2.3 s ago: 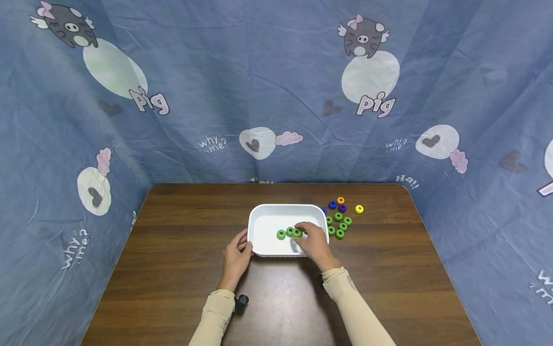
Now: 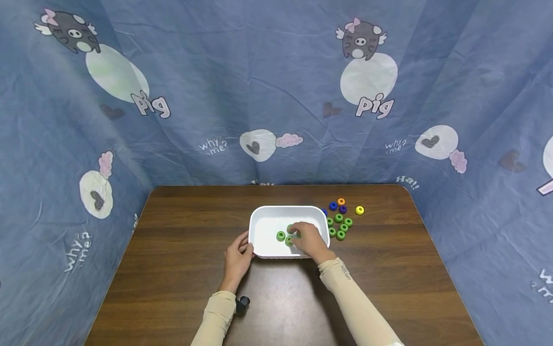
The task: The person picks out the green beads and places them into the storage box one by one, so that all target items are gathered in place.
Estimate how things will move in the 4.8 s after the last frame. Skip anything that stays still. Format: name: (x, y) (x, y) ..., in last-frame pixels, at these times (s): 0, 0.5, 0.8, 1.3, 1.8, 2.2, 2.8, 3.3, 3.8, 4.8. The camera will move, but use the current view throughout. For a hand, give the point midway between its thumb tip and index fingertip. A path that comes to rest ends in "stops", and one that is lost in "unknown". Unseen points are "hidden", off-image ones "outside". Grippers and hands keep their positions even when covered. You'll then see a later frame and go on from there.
right hand: (283, 235) (314, 219) (324, 226) (329, 230) (332, 231) (330, 234) (330, 235) (329, 235) (328, 235) (334, 231)

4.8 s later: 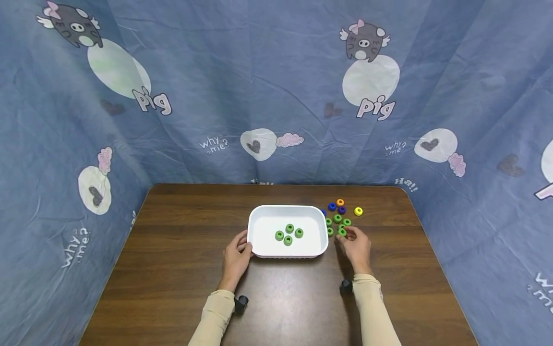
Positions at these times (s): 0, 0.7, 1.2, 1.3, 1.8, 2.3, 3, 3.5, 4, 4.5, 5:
green bead: (342, 232) (334, 218) (317, 220) (313, 222) (300, 232) (299, 236) (297, 239) stops
right hand: (333, 232) (324, 217) (307, 219) (303, 221) (291, 231) (290, 236) (289, 238) (288, 239) (288, 240) (288, 233) (315, 218)

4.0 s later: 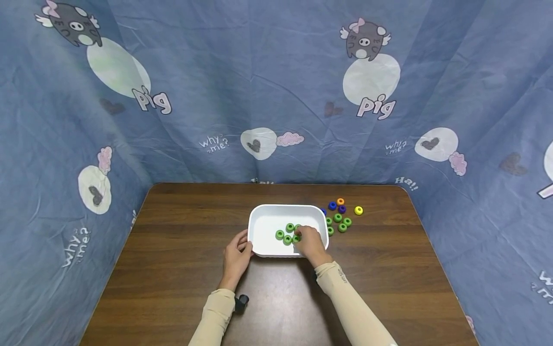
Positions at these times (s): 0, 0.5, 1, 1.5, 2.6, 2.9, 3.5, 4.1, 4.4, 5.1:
right hand: (288, 239) (288, 232) (316, 217) (326, 225) (320, 229) (319, 230) (319, 229) (320, 230) (320, 230) (327, 225)

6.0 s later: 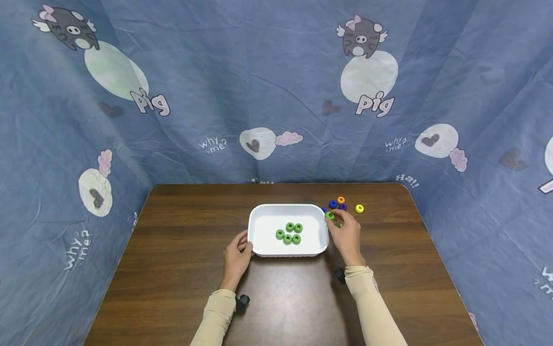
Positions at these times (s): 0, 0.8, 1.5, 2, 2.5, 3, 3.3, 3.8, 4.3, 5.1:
green bead: (329, 216) (312, 222) (304, 229) stops
right hand: (320, 215) (303, 222) (294, 228) (294, 230) (293, 230) (294, 232) (294, 233) (294, 229) (318, 214) (337, 222)

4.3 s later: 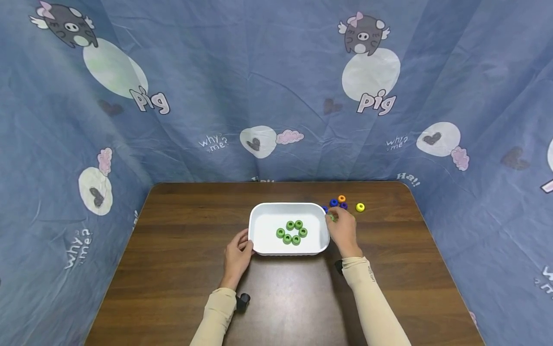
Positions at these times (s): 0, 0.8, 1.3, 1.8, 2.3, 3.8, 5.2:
green bead: (344, 225) (344, 225) (344, 225) (343, 225) (343, 226) (338, 214) (303, 234)
right hand: (319, 213) (337, 221) (336, 223) (334, 224) (333, 225) (329, 213) (295, 234)

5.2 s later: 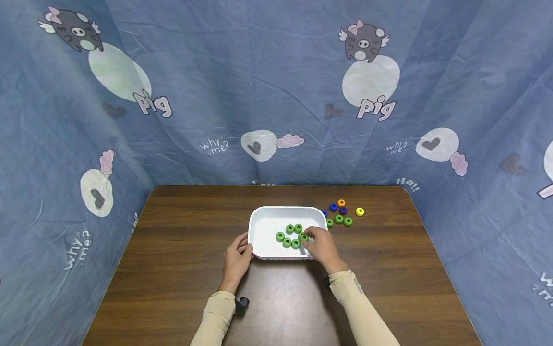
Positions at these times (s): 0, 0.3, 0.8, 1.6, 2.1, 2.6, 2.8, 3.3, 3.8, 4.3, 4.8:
right hand: (295, 238) (294, 241) (296, 244) (297, 245) (296, 231) (320, 215) (331, 217) (341, 220) stops

